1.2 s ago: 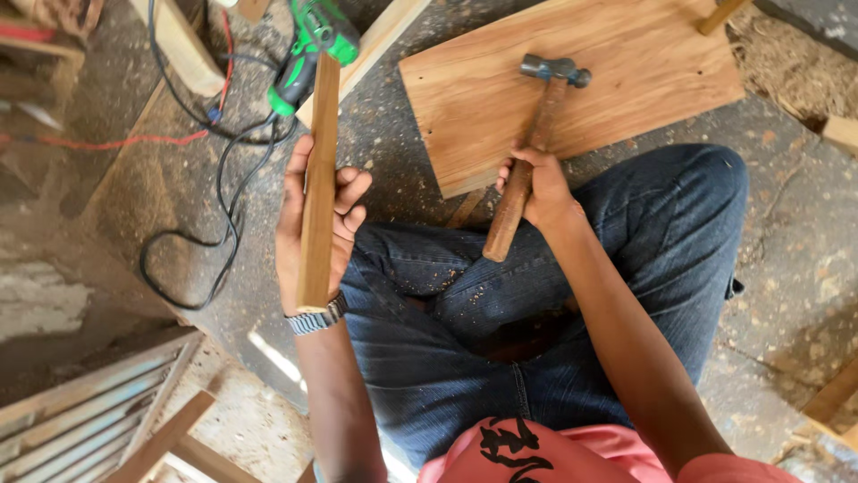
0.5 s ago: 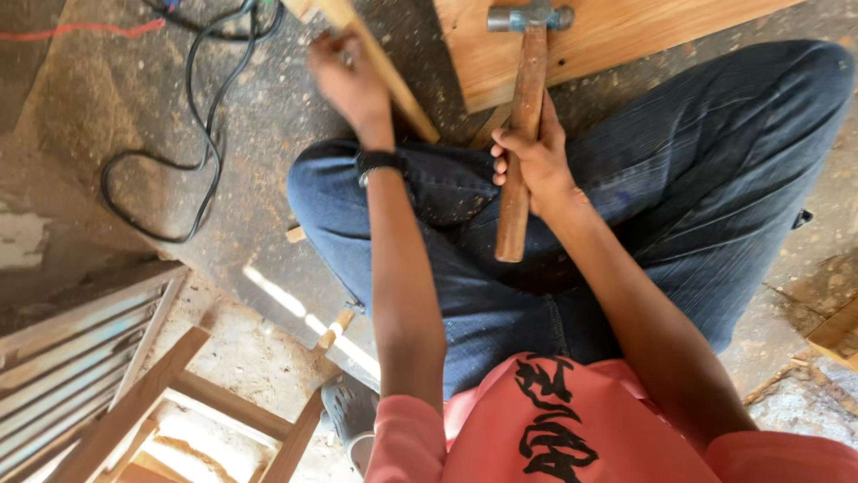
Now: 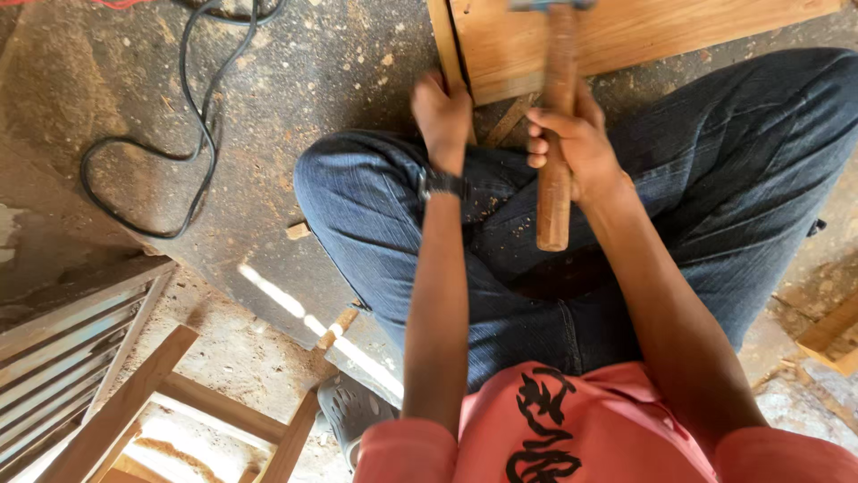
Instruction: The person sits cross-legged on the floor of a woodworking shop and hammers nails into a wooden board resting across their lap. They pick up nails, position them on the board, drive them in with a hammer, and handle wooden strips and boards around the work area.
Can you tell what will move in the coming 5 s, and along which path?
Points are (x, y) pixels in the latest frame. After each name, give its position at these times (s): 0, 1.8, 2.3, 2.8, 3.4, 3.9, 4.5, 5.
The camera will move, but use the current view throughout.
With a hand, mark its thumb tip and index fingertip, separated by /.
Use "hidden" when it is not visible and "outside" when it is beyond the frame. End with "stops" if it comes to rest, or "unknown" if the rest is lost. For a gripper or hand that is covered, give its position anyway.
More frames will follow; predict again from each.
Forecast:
ball-peen hammer with wooden handle: (558, 114) outside outside stops
narrow wooden strip: (444, 38) hidden (406, 50) stops
wide wooden board with one attached leg: (630, 30) (630, 30) outside outside outside outside outside outside
metal nail: hidden hidden hidden hidden hidden hidden (529, 85) (539, 44)
right hand: (517, 125)/(546, 71) outside (525, 68)/(519, 3) (546, 47)/(520, 5) (542, 59)/(526, 13) (543, 87)/(505, 28) (544, 74)/(540, 72) (565, 42)/(557, 44)

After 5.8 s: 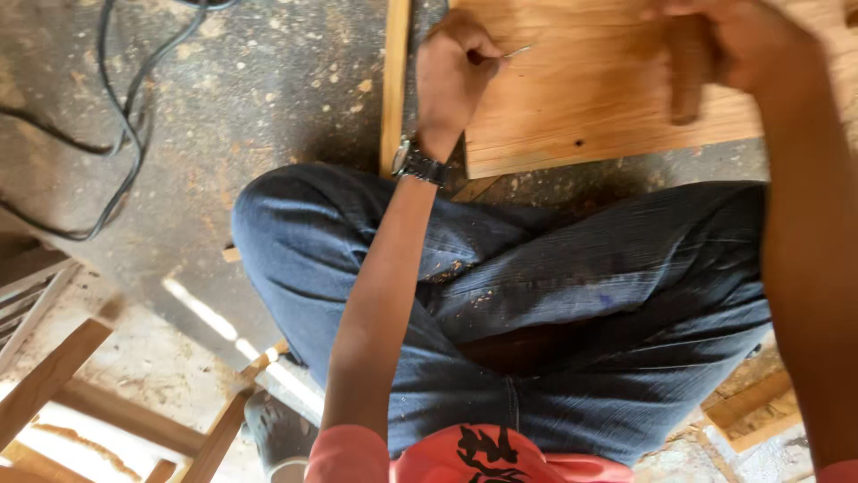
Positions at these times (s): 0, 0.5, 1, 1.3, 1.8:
ball-peen hammer with wooden handle: (688, 27) (656, 73) (563, 177) (577, 172) (587, 177)
metal nail: (513, 54) (512, 54) (501, 37) (507, 49) (515, 52)
left hand: (502, 58)/(492, 59) (497, 62)/(491, 60) (488, 57)/(482, 56) (485, 54)/(487, 50) (481, 51)/(491, 31)
right hand: (658, 14)/(651, 8) (629, 116)/(631, 98) (545, 233)/(557, 231) (548, 231)/(559, 233) (558, 234)/(565, 234)

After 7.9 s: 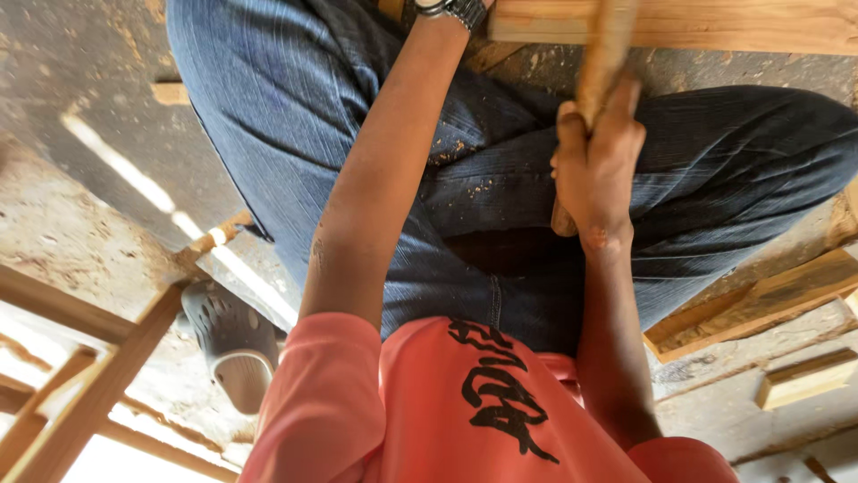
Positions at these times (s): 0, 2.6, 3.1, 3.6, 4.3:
ball-peen hammer with wooden handle: (603, 60) (599, 67) (598, 71) (599, 53) (590, 46)
right hand: (570, 105)/(609, 64) (572, 104)/(593, 65) (571, 105)/(592, 63) (562, 116)/(593, 80) (558, 106)/(586, 66)

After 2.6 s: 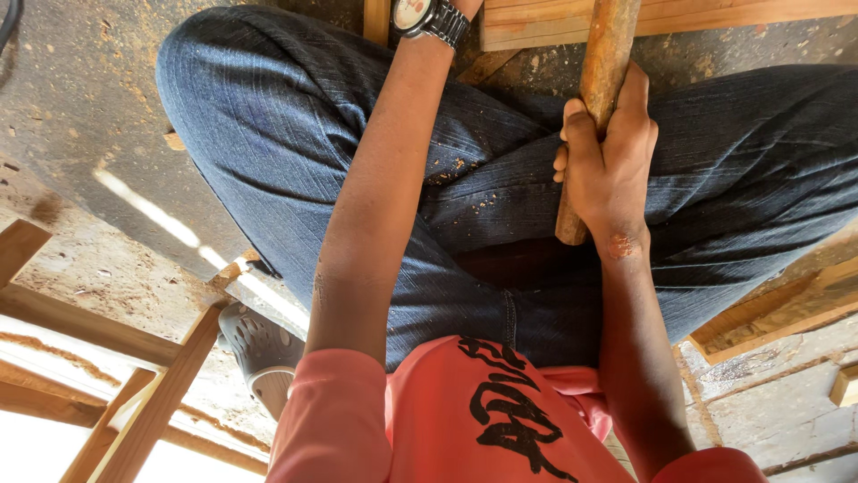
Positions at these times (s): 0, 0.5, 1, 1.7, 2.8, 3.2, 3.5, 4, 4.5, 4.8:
ball-peen hammer with wooden handle: (606, 60) (605, 65) (605, 45) (594, 40) (583, 13) (593, 6) (583, 43) (587, 43) (604, 39) (604, 33)
right hand: (579, 104)/(600, 59) (577, 105)/(598, 58) (569, 118)/(601, 75) (562, 108)/(592, 61) (547, 110)/(576, 71) (555, 104)/(586, 54) (553, 107)/(588, 53) (555, 109)/(590, 54) (562, 110)/(598, 60) (562, 113)/(597, 60)

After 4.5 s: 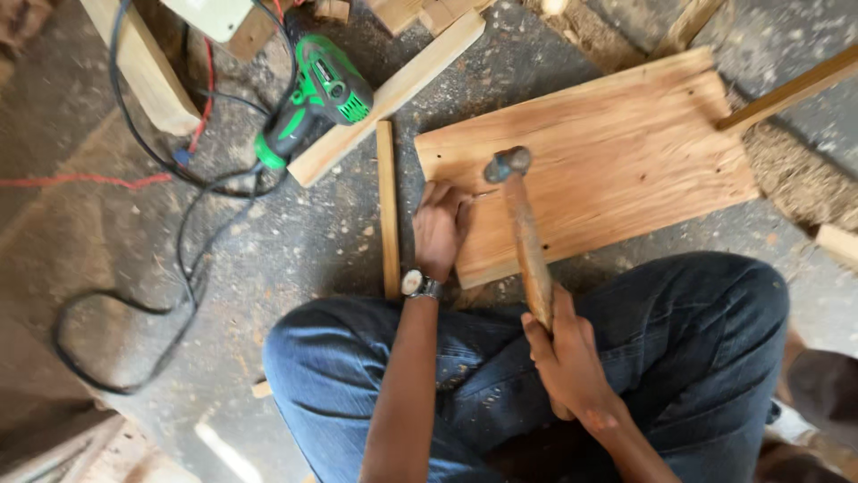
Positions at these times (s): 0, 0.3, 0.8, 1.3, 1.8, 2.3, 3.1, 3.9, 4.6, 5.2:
ball-peen hammer with wooden handle: (534, 268) (530, 264) (529, 269) (539, 268) (522, 273) (525, 274) (527, 276) (520, 272) (558, 252) (595, 279)
metal nail: (481, 195) (480, 194) (479, 196) (482, 194) (478, 194) (478, 196) (480, 193) (482, 196) (487, 200) (564, 391)
left hand: (466, 201)/(464, 201) (470, 200)/(468, 197) (469, 200)/(467, 198) (471, 198)/(469, 199) (469, 198)/(467, 197) (467, 198)/(467, 197) (465, 196)/(471, 191) (463, 201)/(463, 196) (448, 217)/(450, 208) (510, 409)/(508, 410)
right hand: (524, 316)/(537, 279) (525, 318)/(538, 279) (526, 319)/(538, 285) (532, 318)/(546, 285) (526, 320)/(542, 285) (524, 319)/(538, 284) (527, 319)/(542, 285) (531, 320)/(543, 294) (532, 259)/(532, 256) (532, 280)/(560, 237)

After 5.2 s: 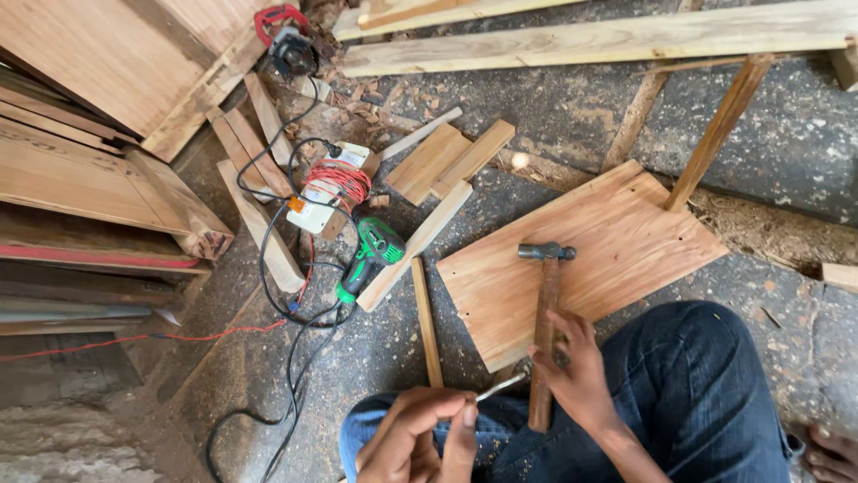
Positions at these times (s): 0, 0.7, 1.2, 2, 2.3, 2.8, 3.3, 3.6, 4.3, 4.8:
ball-peen hammer with wooden handle: (544, 329) (544, 329) (544, 329) (550, 330) (566, 331) (561, 336) (560, 337) (561, 336) (560, 338) (546, 340)
metal nail: (499, 388) (489, 398) (486, 389) (449, 305) (473, 319) (482, 317) (468, 310) (478, 310) stops
left hand: (467, 405)/(460, 399) (473, 417)/(463, 397) (479, 393)/(463, 382) (444, 316)/(450, 313) (467, 321)/(470, 315) stops
right hand: (533, 351)/(548, 313) (495, 401)/(489, 387) (505, 386)/(499, 371) (537, 321)/(555, 304) (547, 318)/(540, 314) (546, 316)/(540, 314) (544, 315)/(539, 313) (546, 313)/(539, 310) (539, 324)/(545, 319) (534, 346)/(539, 315)

